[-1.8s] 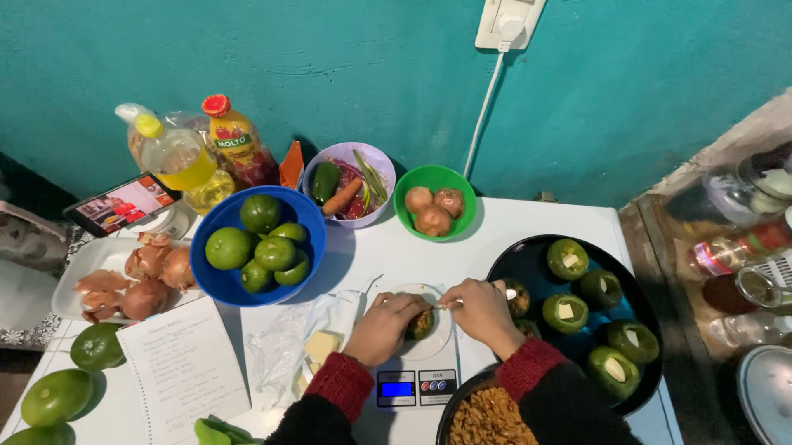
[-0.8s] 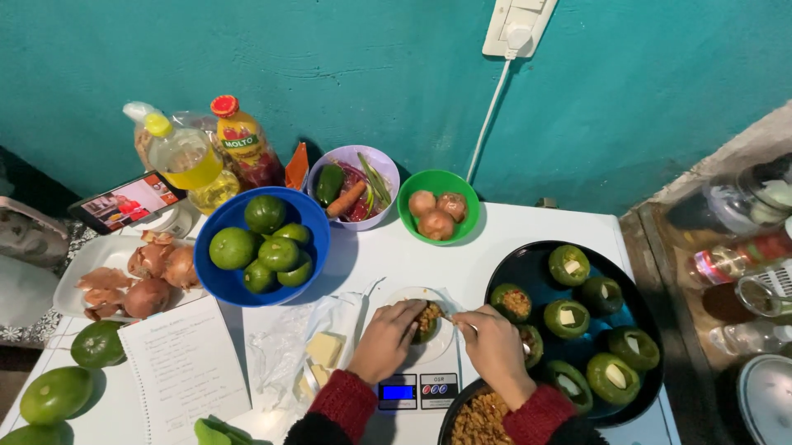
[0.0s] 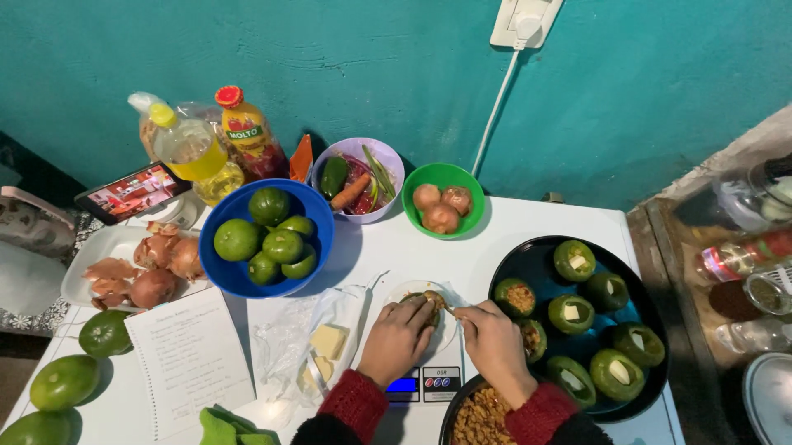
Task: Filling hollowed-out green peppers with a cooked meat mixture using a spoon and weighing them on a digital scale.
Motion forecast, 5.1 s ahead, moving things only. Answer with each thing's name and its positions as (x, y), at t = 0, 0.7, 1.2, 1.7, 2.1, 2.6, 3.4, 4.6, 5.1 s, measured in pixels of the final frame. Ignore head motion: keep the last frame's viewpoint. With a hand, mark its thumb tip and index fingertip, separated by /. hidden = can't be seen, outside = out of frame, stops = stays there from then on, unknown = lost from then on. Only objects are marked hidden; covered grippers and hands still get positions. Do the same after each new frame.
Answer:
metal spoon: (447, 309) (444, 310) (443, 309) (438, 303) (438, 314) (440, 315) (438, 307) (443, 318) (443, 326)
left hand: (430, 330)/(429, 302) (423, 322)/(422, 295) (408, 326)/(415, 292) (422, 332)/(408, 301) (424, 326)/(407, 295) (416, 325)/(405, 297) (432, 330)/(388, 285) (426, 322)/(404, 287) (426, 323)/(403, 289)
right hand: (465, 321)/(457, 314) (460, 326)/(451, 315) (457, 329)/(448, 316) (457, 324)/(449, 312) (459, 333)/(447, 319) (457, 333)/(446, 319) (463, 324)/(448, 310) (460, 344)/(454, 323) (452, 343)/(448, 322)

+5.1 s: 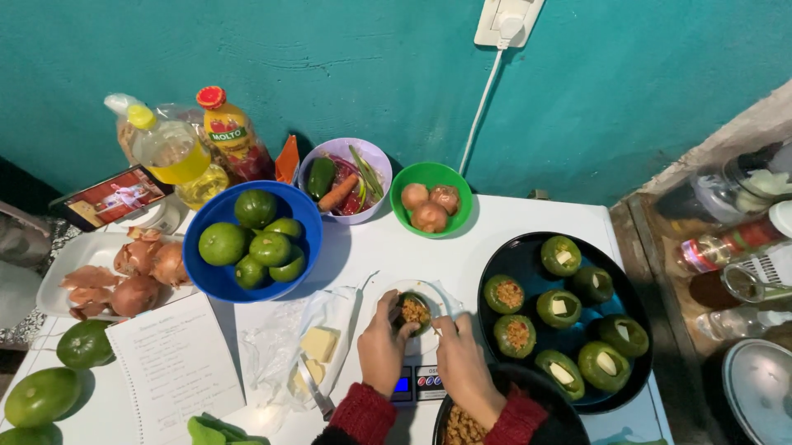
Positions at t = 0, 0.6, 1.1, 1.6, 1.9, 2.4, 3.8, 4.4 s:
left hand: (416, 325)/(393, 291) (412, 323)/(392, 290) (405, 319)/(390, 287) (399, 321)/(391, 285) (393, 326)/(386, 287) (395, 325)/(382, 286) (403, 337)/(384, 289) (391, 327)/(374, 287)

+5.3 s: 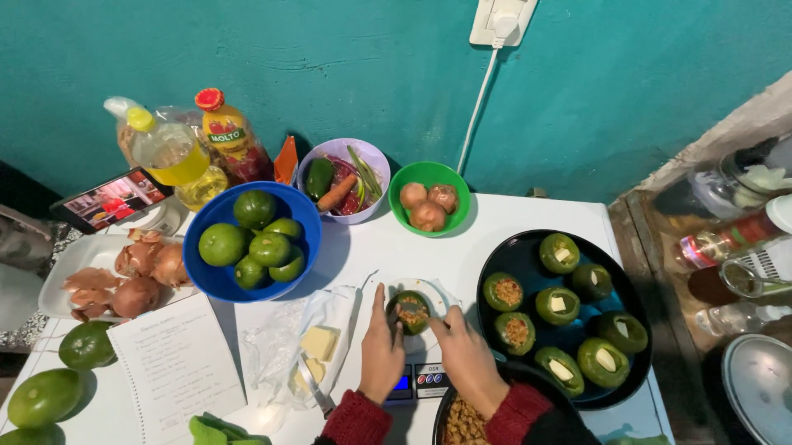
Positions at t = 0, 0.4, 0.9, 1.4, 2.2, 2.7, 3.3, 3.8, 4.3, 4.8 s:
left hand: (397, 326)/(377, 283) (398, 332)/(376, 290) (410, 340)/(381, 299) (408, 338)/(380, 296) (401, 340)/(371, 301) (405, 341)/(375, 303) (405, 347)/(375, 305) (406, 352)/(377, 309) (414, 351)/(391, 305) (405, 345)/(373, 303)
right hand: (450, 341)/(436, 318) (452, 336)/(436, 314) (446, 332)/(439, 313) (443, 333)/(436, 317) (442, 328)/(437, 313) (447, 331)/(438, 313) (449, 330)/(439, 312) (449, 338)/(445, 326) (451, 328)/(446, 319) (452, 324)/(443, 322)

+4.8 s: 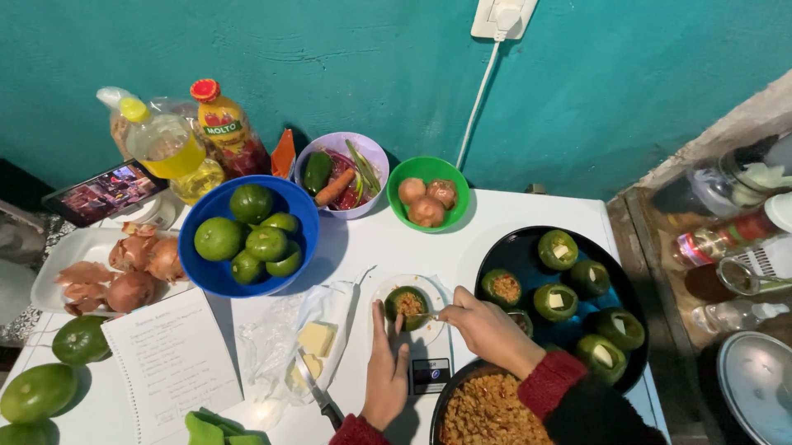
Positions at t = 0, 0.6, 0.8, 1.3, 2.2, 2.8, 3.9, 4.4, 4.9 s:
green pepper stuffed with meat: (407, 307) (409, 307) (409, 308) (407, 309) (410, 310) (410, 310) (410, 310) (399, 308) (448, 269)
metal spoon: (428, 315) (426, 318) (425, 317) (423, 315) (452, 299) outside hidden hidden hidden
left hand: (405, 342)/(373, 301) (417, 347)/(390, 309) (416, 350)/(391, 310) (406, 339)/(375, 303) (393, 348)/(361, 310) (329, 416)/(287, 381) (377, 347)/(358, 310) (385, 314)/(375, 294) (388, 313)/(380, 296)
right hand: (452, 321)/(444, 319) (451, 331)/(441, 324) (446, 331)/(437, 321) (446, 339)/(437, 319) (479, 323)/(471, 307) outside (439, 350)/(444, 298) (403, 330)/(397, 287) (442, 295)/(445, 250)

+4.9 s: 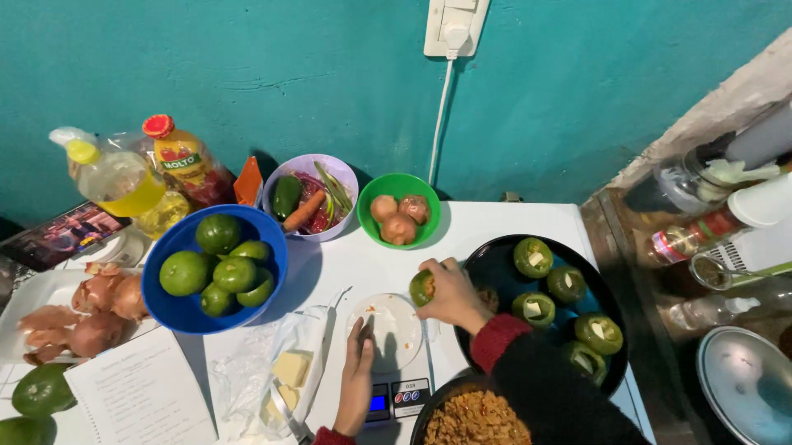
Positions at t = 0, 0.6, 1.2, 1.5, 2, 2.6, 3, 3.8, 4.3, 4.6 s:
green pepper stuffed with meat: (424, 288) (492, 266) (499, 274) stops
hollow green pepper with cheese piece: (533, 257) (533, 257) (533, 257) (535, 261) (532, 256) (533, 243) (416, 310) (384, 335) stops
left hand: (365, 338)/(358, 319) (359, 356)/(355, 334) (342, 380)/(353, 362) (341, 389)/(352, 371) (338, 391)/(352, 373) (344, 387)/(356, 372) (349, 391)/(352, 374) (350, 398)/(352, 380) (360, 429)/(360, 403) outside/(366, 419)
right hand: (421, 314)/(421, 269) (478, 278)/(506, 250) (547, 247)/(557, 251) (532, 249)/(549, 262) (525, 241)/(534, 251) (543, 224)/(526, 232) (416, 285)/(410, 290) (394, 309)/(400, 301) outside outside

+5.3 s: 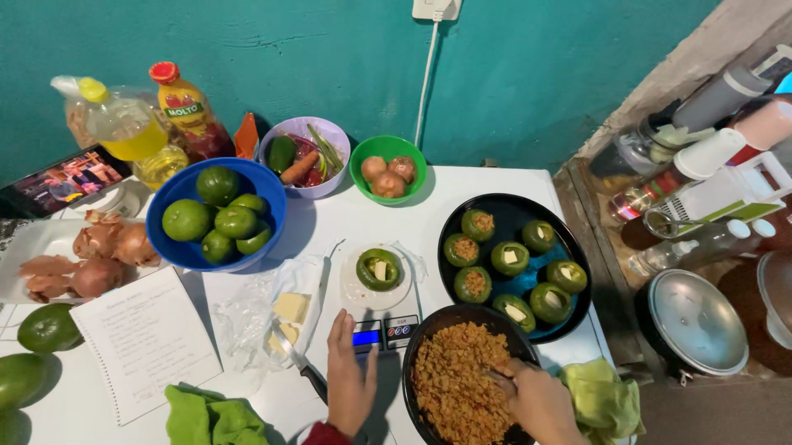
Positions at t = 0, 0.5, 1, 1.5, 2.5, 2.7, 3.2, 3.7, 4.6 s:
metal spoon: (499, 377) (507, 386) (502, 383) (501, 372) (482, 352) (485, 354) (495, 356) (494, 354) (492, 340)
left hand: (371, 350)/(342, 313) (409, 323)/(394, 285) (377, 326)/(406, 280) (378, 304)/(346, 274) (370, 357)/(352, 325) (364, 358)/(350, 327) (357, 361)/(347, 332) (355, 358)/(344, 330) (355, 357)/(342, 328)
right hand: (510, 383)/(508, 372) (526, 400)/(533, 380) (515, 393)/(513, 384) (512, 392)/(514, 380) (498, 354)/(493, 346) (505, 355)/(499, 354) (513, 358)/(506, 353) (512, 356)/(506, 351) (507, 339)/(501, 335)

